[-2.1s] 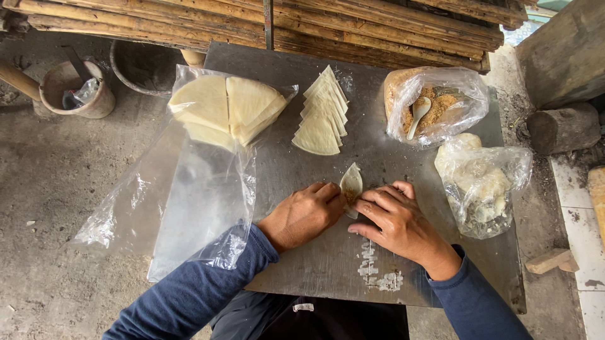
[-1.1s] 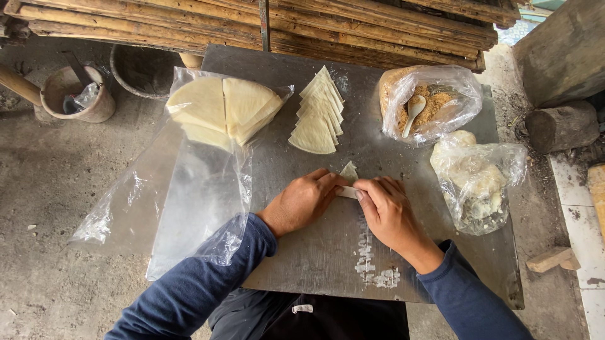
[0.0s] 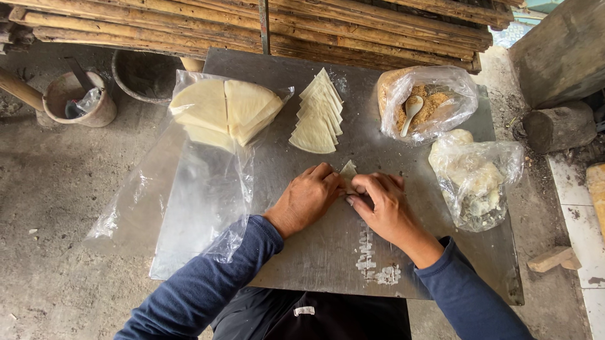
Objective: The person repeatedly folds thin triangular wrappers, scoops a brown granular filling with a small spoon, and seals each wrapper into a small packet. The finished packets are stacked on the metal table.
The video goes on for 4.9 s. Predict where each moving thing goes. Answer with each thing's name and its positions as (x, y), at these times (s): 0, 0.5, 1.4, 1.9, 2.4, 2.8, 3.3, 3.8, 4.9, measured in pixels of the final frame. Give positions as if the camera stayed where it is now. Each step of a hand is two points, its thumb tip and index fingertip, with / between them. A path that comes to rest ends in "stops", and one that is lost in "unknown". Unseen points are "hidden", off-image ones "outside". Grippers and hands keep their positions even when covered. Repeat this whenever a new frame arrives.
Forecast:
thin triangular pastry wrapper: (347, 185) (347, 179) (345, 174) (348, 172) (348, 169) (346, 176) (348, 169) (356, 177) hidden
left hand: (340, 192)/(337, 182) (341, 184)/(336, 178) (338, 177)/(334, 171) (341, 175)/(336, 170) (342, 171)/(339, 165) (342, 177)/(337, 168) (337, 174)/(339, 160) (343, 178)/(342, 168) (294, 141)/(286, 137)
right hand: (349, 198)/(355, 185) (349, 187)/(350, 183) (348, 182)/(351, 177) (351, 178)/(352, 173) (354, 174)/(353, 167) (355, 179)/(355, 175) (346, 186)/(350, 154) (355, 183)/(356, 173) (326, 270)/(328, 262)

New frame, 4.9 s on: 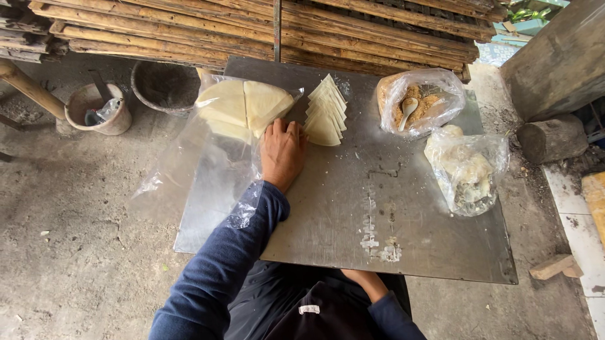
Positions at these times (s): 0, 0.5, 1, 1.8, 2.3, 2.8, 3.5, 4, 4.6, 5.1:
small white spoon: (408, 109) (408, 109) (408, 109) (408, 109) (408, 109) (408, 109) (408, 109) (408, 109) (408, 110) (418, 117)
thin triangular pastry wrapper: (322, 131) (322, 131) (335, 123) (338, 138) (351, 137) (386, 127) (346, 176) (340, 192) stops
thin triangular pastry wrapper: hidden hidden hidden (327, 151) (333, 149) (310, 145) (334, 132) (322, 143) stops
left hand: (305, 136)/(298, 132) (311, 128)/(307, 123) (310, 131)/(309, 125) (325, 136)/(320, 127) (322, 139)/(322, 134) (305, 131)/(303, 128) (330, 116)/(327, 112) (327, 177)/(316, 175) (333, 191)/(322, 184) (329, 192)/(324, 181)
right hand: (333, 265)/(334, 259) (344, 210)/(340, 200) (342, 122)/(344, 121) (344, 137)/(340, 135) (360, 132)/(357, 129) (388, 125)/(386, 121) (343, 201)/(341, 192) (365, 169)/(363, 163) (397, 134)/(399, 130) (428, 128)/(429, 124)

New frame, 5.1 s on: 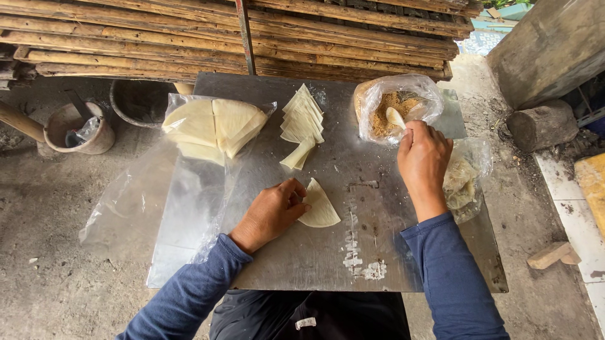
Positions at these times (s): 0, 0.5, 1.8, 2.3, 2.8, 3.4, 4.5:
small white spoon: (397, 120) (393, 124) (325, 209) (323, 214) (414, 120) (383, 113) (383, 113)
left hand: (307, 208)/(301, 195) (305, 211)/(302, 202) (296, 215)/(296, 203) (294, 213)/(295, 202) (299, 209)/(298, 202) (303, 218)/(301, 206) (307, 225)/(309, 211)
right hand: (408, 132)/(409, 127) (415, 131)/(410, 129) (356, 219)/(350, 214) (350, 228)/(343, 225) (435, 140)/(432, 139) (337, 224)/(331, 217) (318, 224)/(316, 215)

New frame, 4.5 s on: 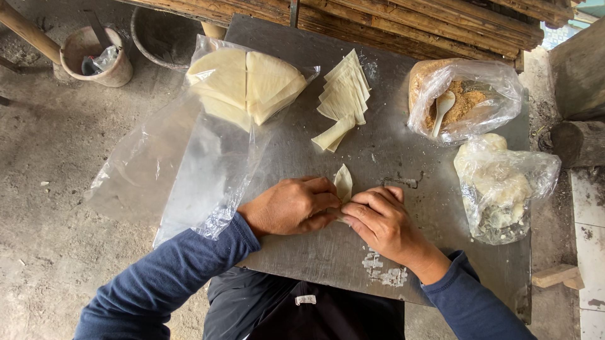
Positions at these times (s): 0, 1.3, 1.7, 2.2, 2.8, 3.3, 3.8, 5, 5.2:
thin triangular pastry wrapper: (343, 192) (345, 195) (344, 195) (344, 194) (344, 191) (344, 188) (344, 185) (346, 180) (348, 178)
left hand: (332, 220)/(337, 205) (335, 213)/(336, 200) (337, 202)/(337, 191) (336, 203)/(340, 191) (336, 207)/(337, 198) (334, 201)/(333, 188) (335, 195)/(333, 185) (335, 185)/(335, 174) (331, 185)/(339, 169)
right hand: (343, 220)/(343, 211) (351, 212)/(347, 204) (351, 203)/(355, 194) (351, 206)/(353, 203) (342, 212)/(346, 203) (339, 209)/(343, 199) (342, 201)/(346, 190) (352, 190)/(353, 184) (353, 183)/(351, 175)

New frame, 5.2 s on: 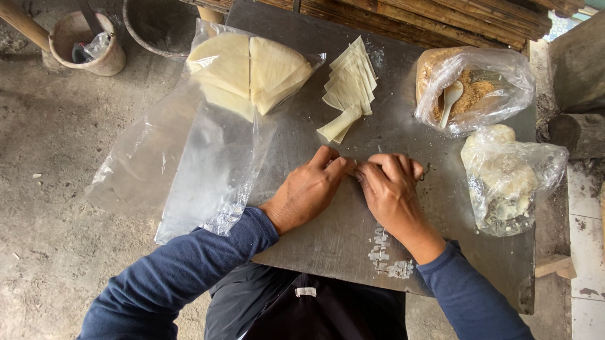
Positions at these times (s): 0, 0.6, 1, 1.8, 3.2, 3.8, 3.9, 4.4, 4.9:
thin triangular pastry wrapper: (354, 170) (346, 153) (348, 153) (316, 289) hidden hidden hidden hidden hidden
thin triangular pastry wrapper: (338, 126) (338, 126) (338, 126) (338, 126) (340, 133) (372, 143) (395, 125) (361, 161) (363, 171)
left hand: (337, 177)/(345, 161) (325, 165)/(336, 139) (323, 156)/(334, 138) (320, 147)/(317, 134) (336, 134)/(330, 133) (337, 124)/(331, 132) (338, 126)/(335, 133) (348, 165)/(336, 149) (343, 171)/(338, 159)
right hand: (358, 175)/(356, 167) (347, 172)/(357, 141) (357, 160)/(358, 148) (323, 293)/(323, 281) (343, 143)/(351, 128) (392, 132)/(387, 134) (407, 123)/(402, 121) (357, 188)/(353, 178) (443, 128)/(449, 112)

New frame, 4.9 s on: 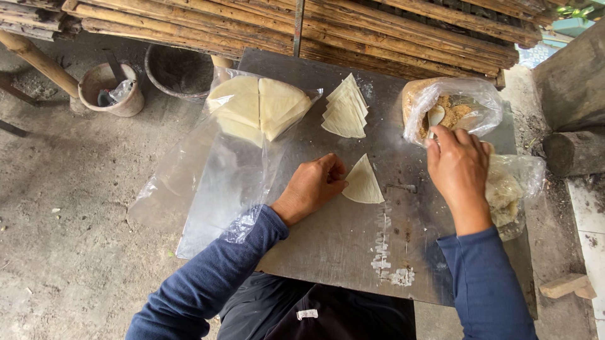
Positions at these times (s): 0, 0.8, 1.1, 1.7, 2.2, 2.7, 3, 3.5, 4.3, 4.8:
small white spoon: (435, 120) (439, 126) (439, 128) (420, 156) (375, 186) (377, 186) (437, 150) (433, 116) stops
left hand: (344, 184)/(338, 174) (344, 184)/(339, 176) (344, 184)/(339, 176) (344, 185)/(338, 176) (343, 183)/(339, 175) (342, 182)/(340, 175) (345, 181)/(342, 175) (350, 185)/(348, 176) (352, 187)/(350, 178) (353, 192)/(354, 182)
right hand: (430, 143)/(433, 129) (451, 136)/(451, 134) (458, 137)/(454, 135) (453, 173)/(447, 169) (402, 201)/(401, 193) (405, 206)/(404, 199) (472, 175)/(467, 173) (425, 167)/(429, 157) (377, 187)/(369, 178) (365, 194)/(363, 186)

